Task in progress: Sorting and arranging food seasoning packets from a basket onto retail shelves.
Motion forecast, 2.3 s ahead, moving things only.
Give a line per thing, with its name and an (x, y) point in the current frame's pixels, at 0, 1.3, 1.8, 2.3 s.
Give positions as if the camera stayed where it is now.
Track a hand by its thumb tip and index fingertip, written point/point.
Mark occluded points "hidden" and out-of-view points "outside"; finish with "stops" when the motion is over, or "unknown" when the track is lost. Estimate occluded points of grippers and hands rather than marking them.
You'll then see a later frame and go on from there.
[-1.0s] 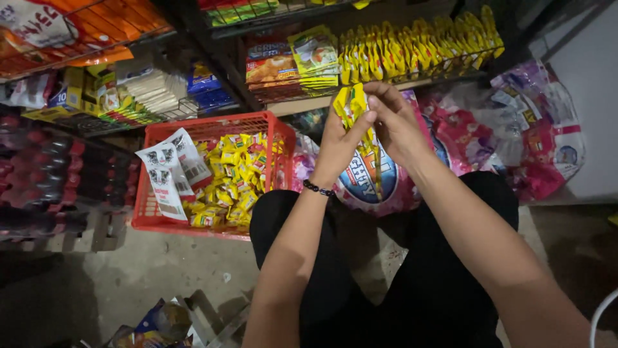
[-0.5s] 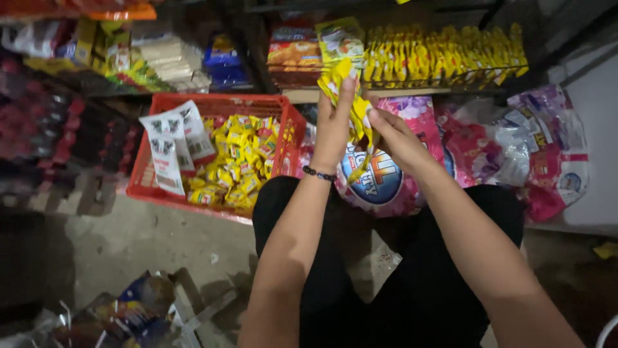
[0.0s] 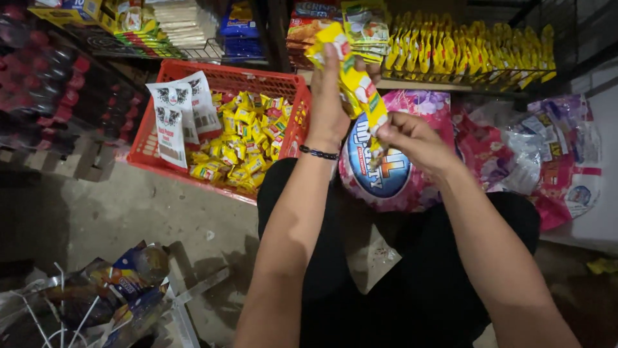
strip of yellow seasoning packets: (355, 85) (382, 117) (418, 107) (429, 111)
left hand: (328, 48)/(350, 49) (299, 47)/(324, 47) (386, 73)/(399, 74) (410, 94)/(417, 81)
right hand: (381, 129)/(373, 128) (480, 163)/(463, 138) (485, 133)/(472, 115) (481, 108)/(470, 87)

